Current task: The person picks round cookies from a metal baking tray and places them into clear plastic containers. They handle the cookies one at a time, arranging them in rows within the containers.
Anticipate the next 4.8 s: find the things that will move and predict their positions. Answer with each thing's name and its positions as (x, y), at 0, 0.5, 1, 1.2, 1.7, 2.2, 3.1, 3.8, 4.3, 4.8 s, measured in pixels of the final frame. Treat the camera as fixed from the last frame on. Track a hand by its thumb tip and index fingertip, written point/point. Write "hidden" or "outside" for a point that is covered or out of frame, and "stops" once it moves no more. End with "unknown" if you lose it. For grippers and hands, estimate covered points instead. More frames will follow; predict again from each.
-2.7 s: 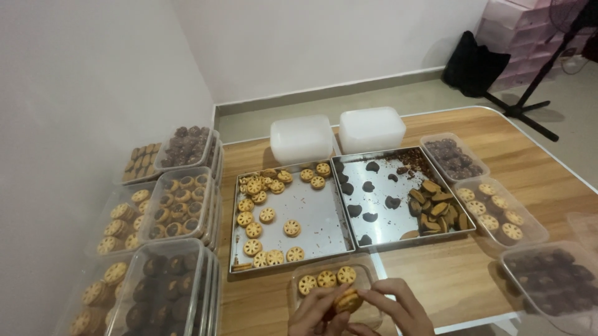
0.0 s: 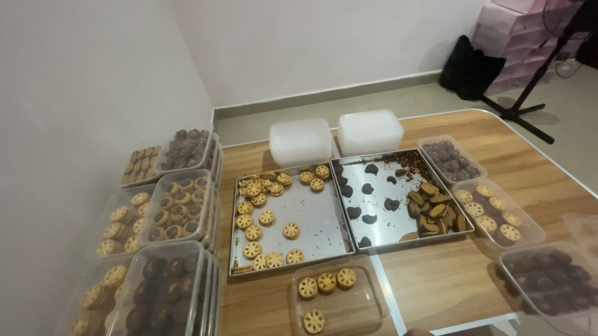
round flower-pattern cookie stack: hidden hidden (352, 333) (343, 313) (339, 310) (337, 303) (344, 323) (357, 331) (358, 332) (353, 311)
left hand: outside/(326, 314) (288, 326)/(284, 306) outside/(336, 313) outside/(334, 314) (338, 334)/(332, 314) (333, 325)/(326, 305) outside/(332, 318) unknown

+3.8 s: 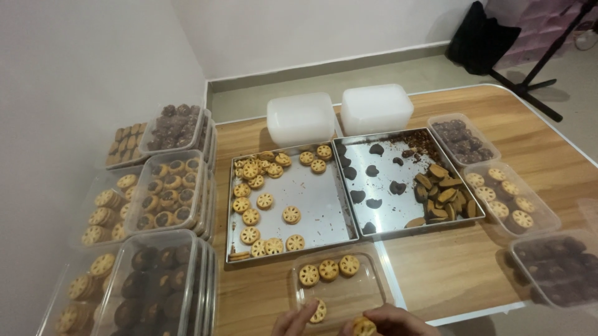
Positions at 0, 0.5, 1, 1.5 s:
round flower-pattern cookie stack: (363, 328) (363, 326) (358, 303) (343, 302)
right hand: outside/(362, 320) outside/(365, 314) (371, 311)/(364, 289) (346, 298)/(344, 293)

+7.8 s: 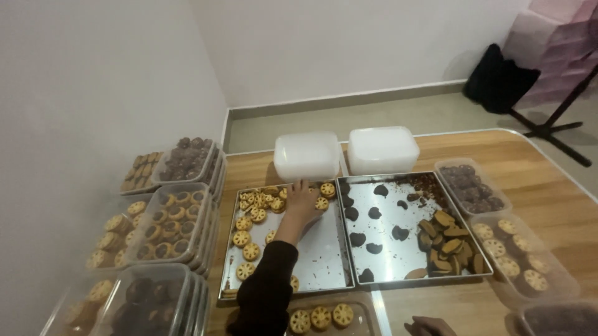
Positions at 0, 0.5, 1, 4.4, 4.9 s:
round flower-pattern cookie stack: (320, 203) (322, 208) (352, 303) hidden outside
left hand: (323, 211)/(316, 196) (326, 214)/(321, 199) (360, 318)/(356, 292) unknown

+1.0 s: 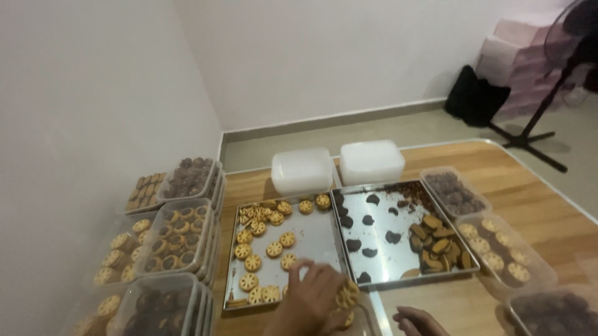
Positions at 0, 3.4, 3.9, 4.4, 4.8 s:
round flower-pattern cookie stack: (347, 295) hidden outside outside outside

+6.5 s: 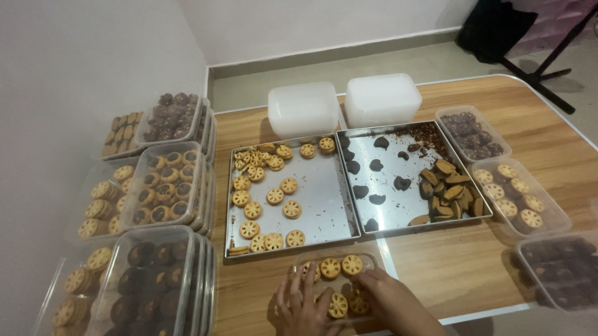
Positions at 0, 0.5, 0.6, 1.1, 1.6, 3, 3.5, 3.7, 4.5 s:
round flower-pattern cookie: (252, 211) (252, 211) (252, 211) (252, 211) (252, 211) (252, 213) (257, 213) (284, 214) (370, 281)
left hand: (356, 317)/(330, 291) (355, 320)/(326, 289) (330, 291)/(323, 285) (333, 324)/(307, 290) (312, 292)/(310, 296) (310, 283)/(299, 274) (310, 280)/(295, 270) (291, 296)/(301, 284) (306, 294)/(310, 286)
right hand: (363, 292)/(350, 276) (360, 292)/(348, 277) (365, 296)/(359, 273) (358, 331)/(356, 280) (362, 324)/(358, 283) (262, 216)/(253, 202) (261, 218)/(250, 198) (290, 226)/(277, 201) (374, 296)/(363, 260)

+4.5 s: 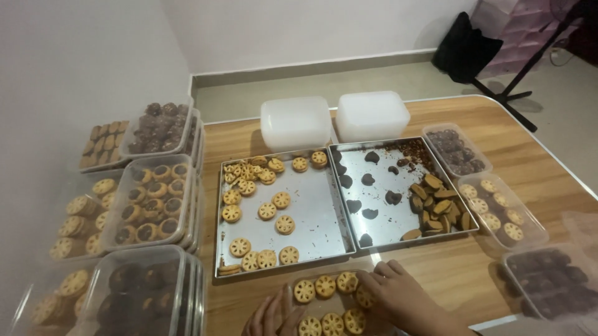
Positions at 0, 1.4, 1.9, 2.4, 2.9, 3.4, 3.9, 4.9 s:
round flower-pattern cookie: (267, 211) (267, 211) (267, 211) (263, 202) (307, 239) (363, 309) (377, 321) (374, 333)
left hand: (300, 311)/(305, 303) (260, 316)/(263, 295) (243, 227)/(256, 219) (265, 209)/(260, 197) (314, 253)/(304, 205) (376, 314)/(371, 286) (380, 327)/(380, 306) outside/(373, 324)
right hand: (367, 311)/(356, 274) (419, 294)/(409, 281) (409, 283)/(410, 275) unknown

